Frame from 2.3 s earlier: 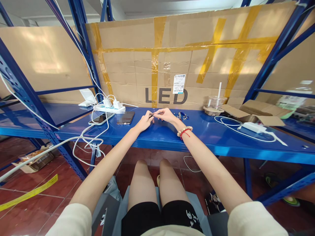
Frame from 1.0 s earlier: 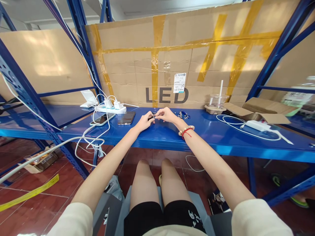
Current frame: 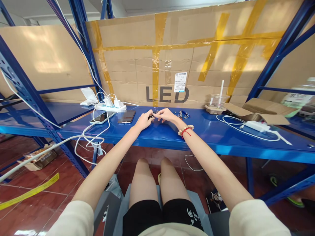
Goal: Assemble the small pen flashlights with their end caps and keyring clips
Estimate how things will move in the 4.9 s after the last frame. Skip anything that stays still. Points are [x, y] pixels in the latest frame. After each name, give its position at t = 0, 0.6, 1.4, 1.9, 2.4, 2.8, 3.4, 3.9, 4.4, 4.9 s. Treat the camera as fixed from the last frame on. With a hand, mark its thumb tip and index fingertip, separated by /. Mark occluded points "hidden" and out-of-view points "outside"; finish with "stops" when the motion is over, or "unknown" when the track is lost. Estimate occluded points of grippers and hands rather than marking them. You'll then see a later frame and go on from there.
right hand: [151, 115]/[155, 118] [152, 112]/[154, 114] [154, 113]/[154, 113] [154, 112]/[154, 113] [154, 112]/[154, 112] [154, 113]/[154, 113] [154, 113]/[154, 111] [154, 114]/[153, 113] stops

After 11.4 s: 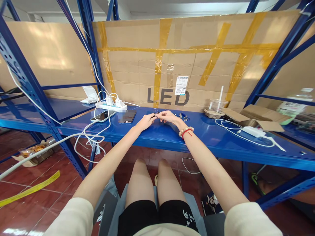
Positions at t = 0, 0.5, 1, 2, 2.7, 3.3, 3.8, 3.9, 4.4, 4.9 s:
right hand: [155, 116]/[157, 119] [155, 114]/[157, 118] [155, 114]/[154, 113] stops

